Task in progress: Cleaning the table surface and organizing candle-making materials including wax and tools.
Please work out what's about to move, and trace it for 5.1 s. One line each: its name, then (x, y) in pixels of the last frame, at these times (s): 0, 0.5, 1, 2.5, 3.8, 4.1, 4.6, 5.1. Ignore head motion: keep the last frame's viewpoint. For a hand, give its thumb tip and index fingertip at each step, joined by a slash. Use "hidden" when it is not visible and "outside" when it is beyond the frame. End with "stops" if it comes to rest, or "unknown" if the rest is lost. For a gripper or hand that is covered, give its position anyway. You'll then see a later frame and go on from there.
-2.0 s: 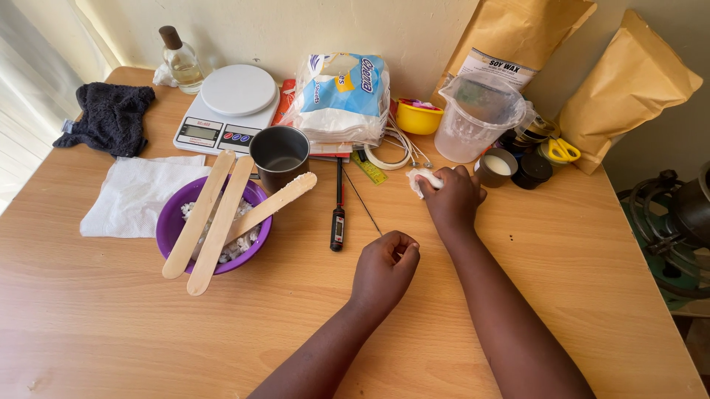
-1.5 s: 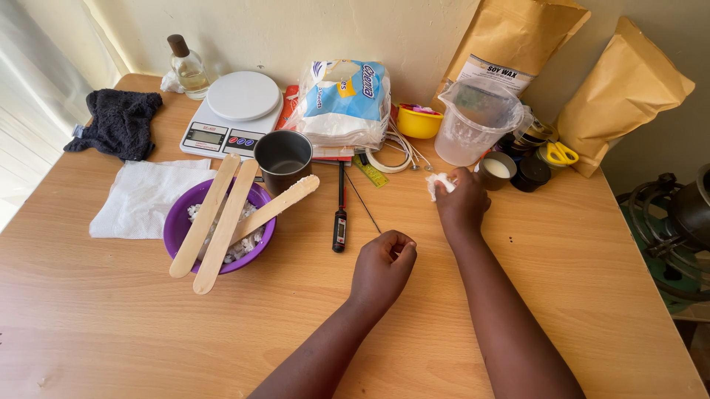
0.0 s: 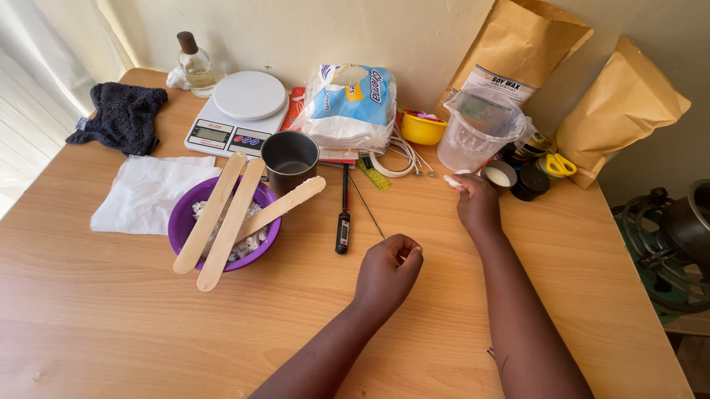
crumpled white tissue: (454, 182) (446, 213) (485, 209) (437, 189) (349, 173) (349, 173) (350, 168) (359, 213)
black digital thermometer: (344, 219) (344, 219) (344, 219) (333, 195) (304, 212) (307, 213) (298, 211) (298, 211)
thin metal rod: (366, 205) (366, 205) (366, 205) (340, 190) hidden hidden hidden (329, 184)
left hand: (415, 251)/(419, 255) (412, 251)/(416, 255) (412, 252)/(417, 255) (354, 230)/(345, 229) (359, 253)/(360, 250) (324, 248)/(323, 235) (322, 248)/(313, 223) (323, 247)/(314, 223)
right hand: (459, 185)/(450, 175) (458, 222)/(442, 212) (493, 211)/(496, 203) (438, 189)/(443, 186) (380, 194)/(374, 183) (379, 217)/(374, 207) (352, 174)/(349, 162) (350, 219)/(328, 228)

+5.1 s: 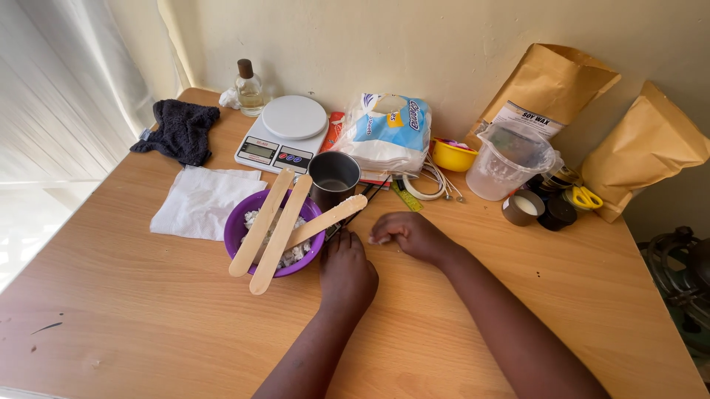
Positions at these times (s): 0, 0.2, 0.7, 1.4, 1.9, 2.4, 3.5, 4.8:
crumpled white tissue: (395, 230) (400, 250) (408, 234) (399, 242) (430, 224) (396, 262) (398, 233) (219, 114)
left hand: (361, 259)/(352, 237) (359, 262)/(353, 237) (362, 263)/(353, 238) (363, 259)/(354, 237) (375, 251)/(377, 237) (362, 246)/(370, 234) (377, 238)/(378, 238) (210, 132)/(215, 135)
right hand: (389, 234)/(369, 241) (413, 252)/(393, 250) (408, 232)/(410, 222) (403, 241)/(393, 235) (428, 225)/(430, 217) (393, 263)/(389, 254) (401, 236)/(405, 230) (405, 252)/(393, 228)

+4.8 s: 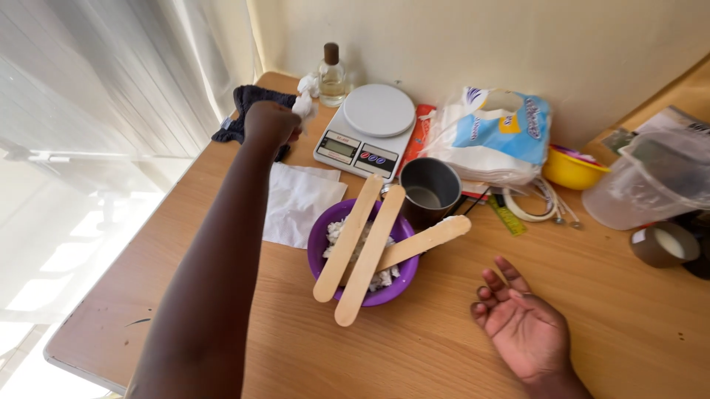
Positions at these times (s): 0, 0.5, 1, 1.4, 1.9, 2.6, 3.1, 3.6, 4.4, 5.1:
crumpled white tissue: (304, 107) (316, 104) (324, 113) stops
small candle tin with white wax: (663, 245) (663, 245) (663, 245) (663, 245) (670, 246) (529, 367) (522, 358) (548, 371) stops
left hand: (293, 127)/(299, 131) (305, 116)/(323, 98) (493, 233)/(506, 217) (537, 294)/(546, 286) (531, 304)/(544, 299) outside/(547, 311) outside/(526, 315) (515, 379)/(542, 335) (502, 317)/(522, 306) (484, 261)/(472, 246)
right hand: (516, 295)/(499, 261) (513, 292)/(499, 266) (529, 292)/(524, 268) (636, 269)/(695, 258) (651, 247)/outside outside/(548, 336) (528, 397)/(550, 323) outside/(566, 328) (534, 398)/(542, 333) (567, 374)/(553, 313)

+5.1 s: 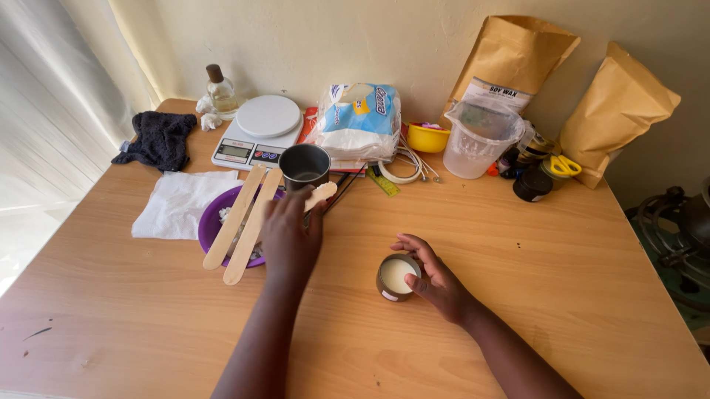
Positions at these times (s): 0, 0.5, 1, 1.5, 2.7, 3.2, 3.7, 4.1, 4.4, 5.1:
wax-tipped wooden stick: (304, 206) (294, 197) (377, 210) (455, 231) (474, 248) (471, 250) (445, 223) (449, 230) (454, 233) (451, 236)
left hand: (323, 200)/(313, 192) (302, 196)/(301, 189) (349, 204)/(349, 200) (405, 260)/(414, 259) (388, 274)/(389, 269) (405, 312)/(382, 239) (404, 307)/(391, 241) (411, 293)/(396, 247) stops
right hand: (405, 276)/(397, 237) (400, 280)/(391, 246) (431, 268)/(419, 234) (499, 239)/(481, 227) (511, 237)/(491, 235) (504, 238)/(484, 237) (459, 189)/(443, 203) (476, 190)/(457, 215) (484, 195)/(461, 220) (488, 198)/(464, 222)

